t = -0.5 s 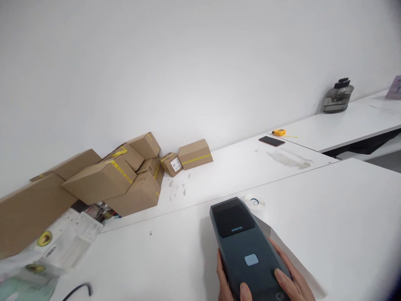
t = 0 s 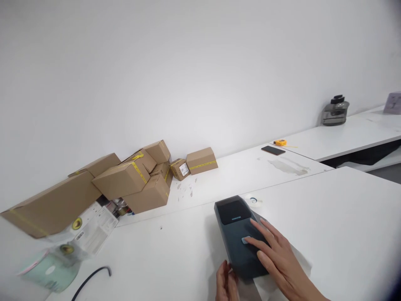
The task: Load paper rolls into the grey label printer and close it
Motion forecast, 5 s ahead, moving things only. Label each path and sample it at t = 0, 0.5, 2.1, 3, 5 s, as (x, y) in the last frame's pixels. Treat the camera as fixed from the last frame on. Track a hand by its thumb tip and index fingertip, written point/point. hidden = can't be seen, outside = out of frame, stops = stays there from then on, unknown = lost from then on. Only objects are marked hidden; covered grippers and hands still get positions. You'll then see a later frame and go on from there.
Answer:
grey label printer: (242, 238) (242, 238) (242, 236) (238, 220) (235, 232)
small paper roll with black core: hidden hidden (243, 233) (299, 220) hidden
left hand: (228, 270)/(228, 262) (230, 270)/(223, 259) (225, 218)/(211, 204) (221, 217)/(212, 205) (220, 215)/(214, 208)
right hand: (259, 255)/(247, 241) (259, 259)/(248, 235) (238, 230)/(237, 230) (300, 223)/(290, 215) unknown

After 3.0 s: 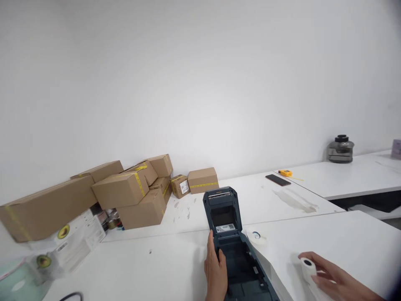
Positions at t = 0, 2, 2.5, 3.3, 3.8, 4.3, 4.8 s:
grey label printer: (238, 255) (234, 270) (238, 269) (246, 275) (246, 281) stops
small paper roll with black core: (308, 268) hidden (285, 262) stops
large white label roll: (256, 239) hidden (236, 260) hidden hidden hidden hidden
left hand: (220, 248)/(211, 232) (219, 246)/(212, 236) (220, 246)/(216, 238) (205, 270)/(198, 260) (237, 291)/(224, 271) (237, 288)/(223, 271) outside

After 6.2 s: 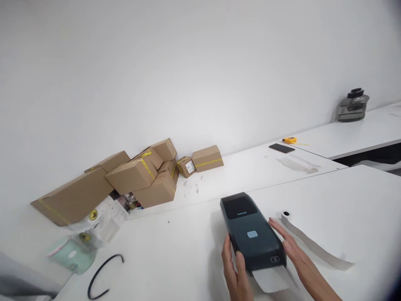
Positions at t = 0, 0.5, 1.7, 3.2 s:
grey label printer: (250, 232) (250, 230) (244, 226) (244, 220)
large white label roll: hidden hidden (240, 221) (260, 188)
left hand: (233, 252)/(227, 239) (225, 243)/(218, 230) (225, 212)/(214, 203) (225, 210)/(214, 205)
right hand: (282, 243)/(271, 225) (279, 238)/(265, 219) (241, 233)/(227, 211) (263, 197)/(254, 184)

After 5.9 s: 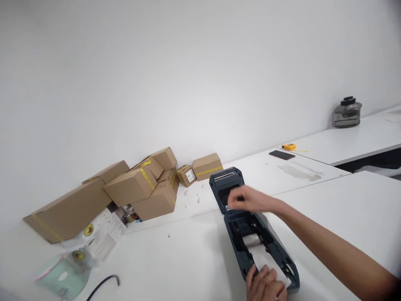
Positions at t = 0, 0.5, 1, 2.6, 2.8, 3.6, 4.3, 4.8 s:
grey label printer: (251, 238) (255, 239) (256, 246) (256, 245) (256, 245) (255, 241) (250, 240) (249, 239)
right hand: (231, 205)/(229, 205) (244, 189)/(236, 190) (282, 261)/(270, 246) (281, 264)/(266, 252) (272, 259)/(258, 248) (265, 219)/(253, 200) (245, 217)/(244, 225) (249, 242)/(247, 240)

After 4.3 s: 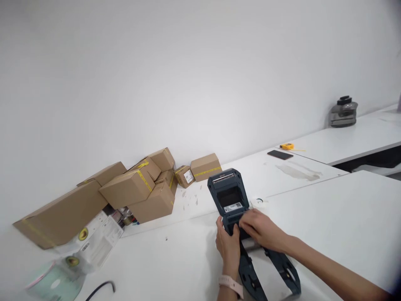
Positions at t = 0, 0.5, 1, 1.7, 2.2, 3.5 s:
small paper roll with black core: (250, 243) (248, 243) (266, 238) (292, 232) stops
large white label roll: (259, 204) (259, 204) (259, 204) (259, 203) (245, 223) (245, 235)
left hand: (233, 224)/(222, 216) (227, 226)/(222, 214) (228, 226)/(224, 216) (227, 226)/(225, 218) (228, 226)/(231, 224) (229, 224)/(231, 223)
right hand: (244, 220)/(243, 228) (248, 245)/(246, 243) unknown

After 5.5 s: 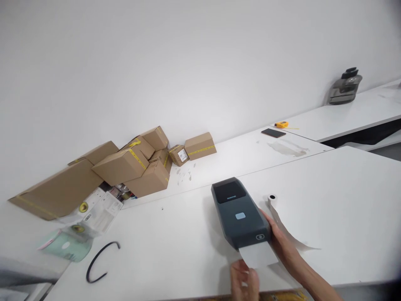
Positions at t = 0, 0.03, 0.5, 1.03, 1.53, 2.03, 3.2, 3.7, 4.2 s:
grey label printer: (239, 215) (239, 215) (238, 215) (238, 215) (238, 215) (239, 215) (235, 207) stops
large white label roll: hidden hidden hidden hidden hidden hidden (233, 203) (232, 204) (254, 177)
left hand: (246, 260)/(245, 259) (251, 264)/(255, 268) (257, 254)/(268, 270) (217, 249)/(227, 251) (225, 241)/(219, 227) (222, 236)/(216, 223) (218, 198)/(215, 195) (216, 198)/(210, 193) (217, 198)/(208, 193)
right hand: (270, 221)/(258, 208) (271, 221)/(258, 208) (270, 223)/(258, 209) (249, 226)/(239, 216) (249, 230)/(241, 217) (264, 218)/(252, 203) (226, 174)/(223, 170) (235, 214)/(221, 202) (263, 186)/(241, 171)

